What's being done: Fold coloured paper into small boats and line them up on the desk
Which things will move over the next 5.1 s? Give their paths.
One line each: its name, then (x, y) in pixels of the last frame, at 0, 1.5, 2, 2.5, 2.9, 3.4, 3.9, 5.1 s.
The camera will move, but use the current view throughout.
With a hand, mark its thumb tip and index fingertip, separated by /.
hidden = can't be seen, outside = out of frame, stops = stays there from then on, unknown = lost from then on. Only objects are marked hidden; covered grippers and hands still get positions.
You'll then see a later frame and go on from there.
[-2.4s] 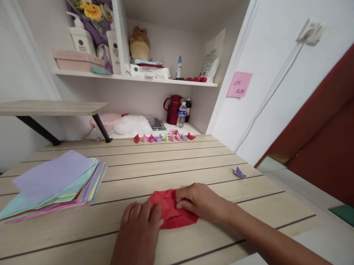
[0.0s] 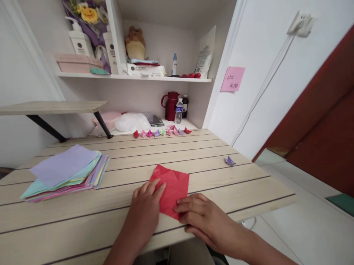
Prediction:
red origami paper: (170, 188) (167, 202) (178, 224) (174, 216) (172, 205) (172, 206) (174, 206) (167, 211)
right hand: (185, 232)/(180, 229) (190, 219)/(181, 202) (200, 234)/(188, 227) (199, 228)/(199, 227) (188, 208)/(191, 206) (189, 210)/(180, 191) (195, 238)/(185, 198) (186, 209)/(190, 214)

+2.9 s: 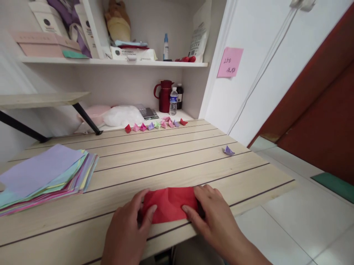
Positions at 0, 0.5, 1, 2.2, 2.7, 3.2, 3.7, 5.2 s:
red origami paper: (169, 204) (170, 204) (171, 205) (163, 212) (163, 207) (164, 204) (163, 205) (184, 212)
left hand: (151, 204)/(149, 191) (157, 221)/(166, 197) (182, 234)/(178, 208) unknown
right hand: (187, 205)/(190, 203) (188, 208)/(177, 188) (196, 239)/(183, 195) (185, 208)/(189, 213) (176, 194)/(185, 194) (196, 189)/(183, 173) (192, 238)/(179, 198) (176, 209)/(176, 198)

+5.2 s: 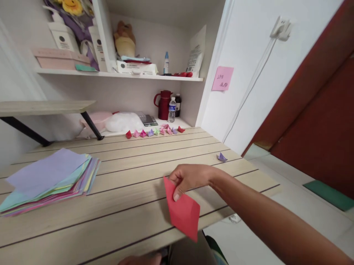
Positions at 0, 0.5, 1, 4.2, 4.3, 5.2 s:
red origami paper: (181, 210) (172, 217) (168, 222) (157, 205) (151, 174) (146, 155)
right hand: (175, 207)/(175, 199) (160, 208)/(153, 197) (184, 245)/(168, 224) (158, 207)/(161, 197) (150, 177)/(157, 172) (165, 138)/(159, 143)

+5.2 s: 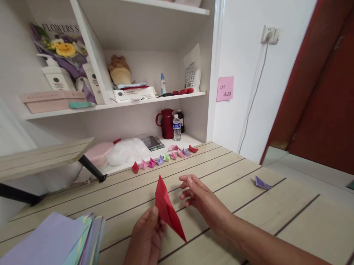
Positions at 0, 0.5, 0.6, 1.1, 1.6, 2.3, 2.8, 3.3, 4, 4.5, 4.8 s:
red origami paper: (168, 208) (172, 215) (174, 217) (182, 220) (183, 219) (188, 239) outside outside outside outside outside
left hand: (161, 208)/(162, 212) (163, 207)/(170, 198) (164, 206)/(173, 200) (173, 212)/(173, 218) (173, 213)/(175, 216) (179, 225)/(179, 225) outside outside outside outside outside
right hand: (188, 177)/(180, 183) (182, 213)/(172, 199) (183, 220)/(172, 199) (183, 224)/(174, 204) (182, 203)/(182, 214) (188, 231)/(187, 223) outside outside outside outside outside

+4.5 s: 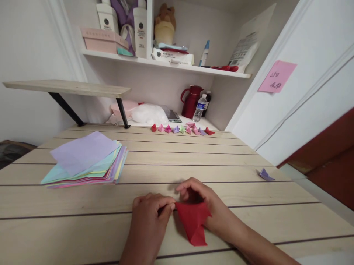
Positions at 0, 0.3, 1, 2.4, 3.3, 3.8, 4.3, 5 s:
red origami paper: (193, 220) (193, 229) (191, 224) (197, 229) (198, 227) (200, 246) (204, 243) (202, 241)
left hand: (171, 205)/(178, 213) (172, 203)/(180, 207) (181, 228)/(178, 199) outside/(198, 230) unknown
right hand: (187, 211)/(179, 196) (200, 223)/(190, 216) (199, 218)/(194, 215) (208, 231)/(193, 224) (206, 238)/(189, 199) outside/(197, 238) (224, 257)/(208, 237) (210, 228)/(208, 230)

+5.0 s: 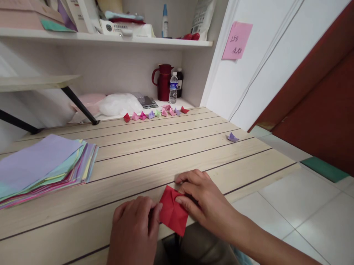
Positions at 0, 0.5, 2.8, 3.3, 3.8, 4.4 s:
red origami paper: (173, 210) (172, 207) hidden (179, 214) (185, 218) (178, 202)
right hand: (179, 197)/(178, 199) (177, 190)/(178, 191) unknown

